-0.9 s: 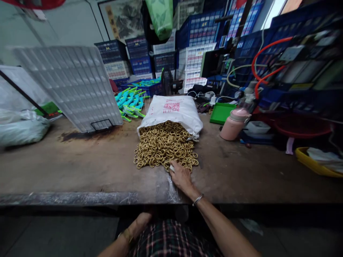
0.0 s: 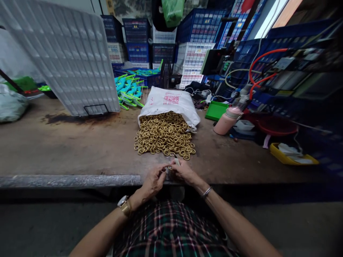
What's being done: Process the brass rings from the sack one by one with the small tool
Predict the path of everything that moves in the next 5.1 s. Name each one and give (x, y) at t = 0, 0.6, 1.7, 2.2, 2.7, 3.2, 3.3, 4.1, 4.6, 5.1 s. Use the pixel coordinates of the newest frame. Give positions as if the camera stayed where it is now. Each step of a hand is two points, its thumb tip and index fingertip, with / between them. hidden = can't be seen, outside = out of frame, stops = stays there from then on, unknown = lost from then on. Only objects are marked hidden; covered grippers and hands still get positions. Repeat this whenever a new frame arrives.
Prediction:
small white-handled snips: (177, 161) (173, 165) (169, 171) (168, 173) (175, 155) (174, 155) (174, 155) (170, 161) (171, 164) (164, 170)
brass ring: (169, 168) (167, 171) (167, 168) (167, 170) (170, 169) (161, 175) (161, 173) hidden hidden hidden
left hand: (165, 173)/(169, 165) (168, 170)/(166, 176) (168, 166)/(167, 172) (167, 167)/(166, 174) (170, 166)/(173, 174) (162, 165)/(163, 171) (162, 165)/(162, 170) (165, 166)/(165, 170) (162, 165)/(163, 170) (163, 164)/(161, 170)
right hand: (170, 165)/(171, 166) (167, 169)/(169, 173) (173, 176)/(167, 176) (173, 177)/(166, 177) (176, 158)/(174, 154) (175, 156)/(175, 153) (175, 157)/(174, 154) (164, 162)/(166, 168) (167, 164)/(166, 168) (168, 171)/(163, 170)

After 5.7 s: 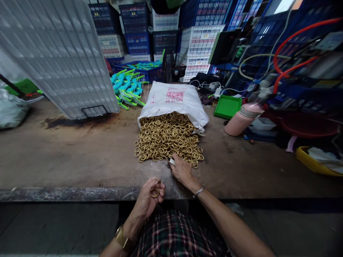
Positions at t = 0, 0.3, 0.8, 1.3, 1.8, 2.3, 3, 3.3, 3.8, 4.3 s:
small white-handled snips: (172, 161) (173, 161) (173, 169) (170, 173) (170, 171) (164, 179) (170, 168) (172, 159) (172, 164) (167, 173)
brass ring: hidden hidden (166, 176) (162, 179) (162, 179) (160, 179) (163, 181) (158, 185) hidden hidden
left hand: (158, 180)/(159, 183) (156, 178)/(157, 182) (163, 181)/(164, 174) (163, 179)/(163, 181) (161, 179)/(163, 184) (159, 178)/(159, 183) (161, 182)/(161, 189) (157, 181)/(159, 185) (156, 177)/(156, 181) (158, 177)/(158, 182)
right hand: (172, 162)/(172, 159) (175, 163)/(172, 160) (167, 175)/(167, 176) (162, 174)/(164, 182) (164, 174)/(164, 182) (168, 184)/(163, 184) (173, 171)/(170, 169) (174, 161)/(173, 157) (174, 167)/(170, 164) (161, 174)/(162, 179)

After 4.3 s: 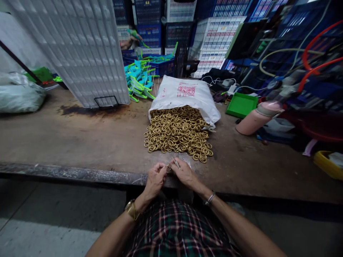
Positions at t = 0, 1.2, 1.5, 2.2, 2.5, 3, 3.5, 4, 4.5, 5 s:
small white-handled snips: (176, 163) (171, 169) (171, 170) (184, 150) (185, 149) (180, 154) (176, 159) (174, 162) (174, 161) (169, 170)
right hand: (171, 164)/(171, 169) (173, 173)/(170, 174) (174, 175)/(170, 174) (186, 153)/(184, 148) (187, 151)/(186, 149) (177, 154)/(177, 158) (170, 165)/(170, 165) (167, 164)/(171, 170) (168, 164)/(170, 171) (172, 174)/(168, 173)

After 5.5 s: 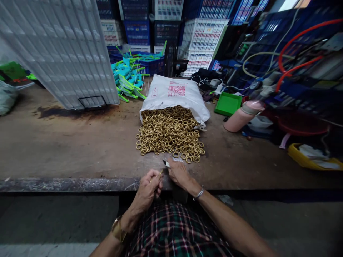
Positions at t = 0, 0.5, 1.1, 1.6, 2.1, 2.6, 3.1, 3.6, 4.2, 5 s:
small white-handled snips: (167, 163) (177, 154) (175, 159) (173, 159) (173, 160) (171, 164) (167, 170) (166, 170) (177, 154) (174, 160)
brass ring: (161, 173) (155, 176) hidden hidden hidden hidden hidden hidden hidden hidden
brass ring: hidden hidden (167, 164) (166, 168) (166, 171) (163, 170) (163, 170) (164, 172) (157, 175) hidden
left hand: (161, 173)/(160, 179) (156, 170)/(157, 176) (159, 171)/(160, 176) (159, 171)/(156, 174) (166, 172)/(167, 172) (164, 169)/(164, 176) (161, 169)/(162, 176) (166, 174)/(165, 183) (157, 171)/(159, 172) (157, 168)/(157, 169)
right hand: (171, 168)/(168, 166) (178, 155)/(178, 154) (170, 161)/(170, 162) (166, 167)/(166, 165) (166, 167)/(166, 168) (163, 167)/(166, 173) (167, 173)/(165, 177) (167, 174)/(163, 174) (180, 155)/(179, 154) (173, 162)/(172, 160)

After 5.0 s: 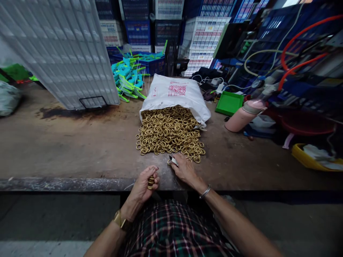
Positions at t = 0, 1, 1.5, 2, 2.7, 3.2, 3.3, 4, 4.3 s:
small white-handled snips: (174, 161) (172, 163) (170, 164) (165, 172) (179, 163) (191, 161) (191, 162) (170, 170) (169, 170)
brass ring: (169, 163) (164, 170) (163, 172) (161, 171) (163, 173) (160, 178) (159, 179) hidden hidden
bunch of brass rings: (151, 182) hidden hidden hidden (157, 189) (153, 187) (153, 188) (152, 184) hidden
left hand: (156, 169)/(156, 170) (165, 173)/(166, 175) (162, 171)/(163, 177) (161, 171)/(160, 176) (162, 174)/(164, 182) (161, 176)/(161, 174) (160, 176)/(160, 174) (157, 172)/(157, 170) (159, 170)/(159, 174)
right hand: (173, 162)/(172, 160) (164, 168)/(167, 171) (164, 168)/(166, 173) (167, 175)/(165, 177) (180, 165)/(178, 164) (190, 163)/(191, 161) (190, 164)/(190, 161) (164, 169)/(165, 170) (162, 170)/(164, 172)

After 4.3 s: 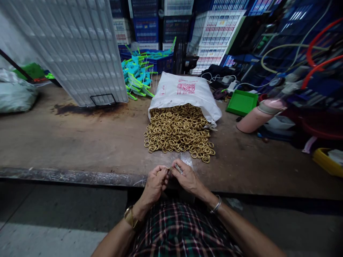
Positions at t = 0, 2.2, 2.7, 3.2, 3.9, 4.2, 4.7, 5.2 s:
small white-handled snips: (178, 168) (195, 156) (195, 159) (195, 159) (189, 164) (186, 164) (180, 172) (176, 175)
brass ring: hidden hidden hidden (189, 158) (181, 167) (179, 169) (177, 170) (174, 172)
left hand: (168, 168)/(168, 172) (162, 193)/(158, 204) unknown
right hand: (171, 168)/(173, 170) (195, 157)/(196, 153) (197, 161)/(194, 157) (189, 159)/(187, 158) (181, 165)/(180, 169) (179, 166)/(179, 171) (182, 176)/(177, 177) (181, 176)/(175, 175)

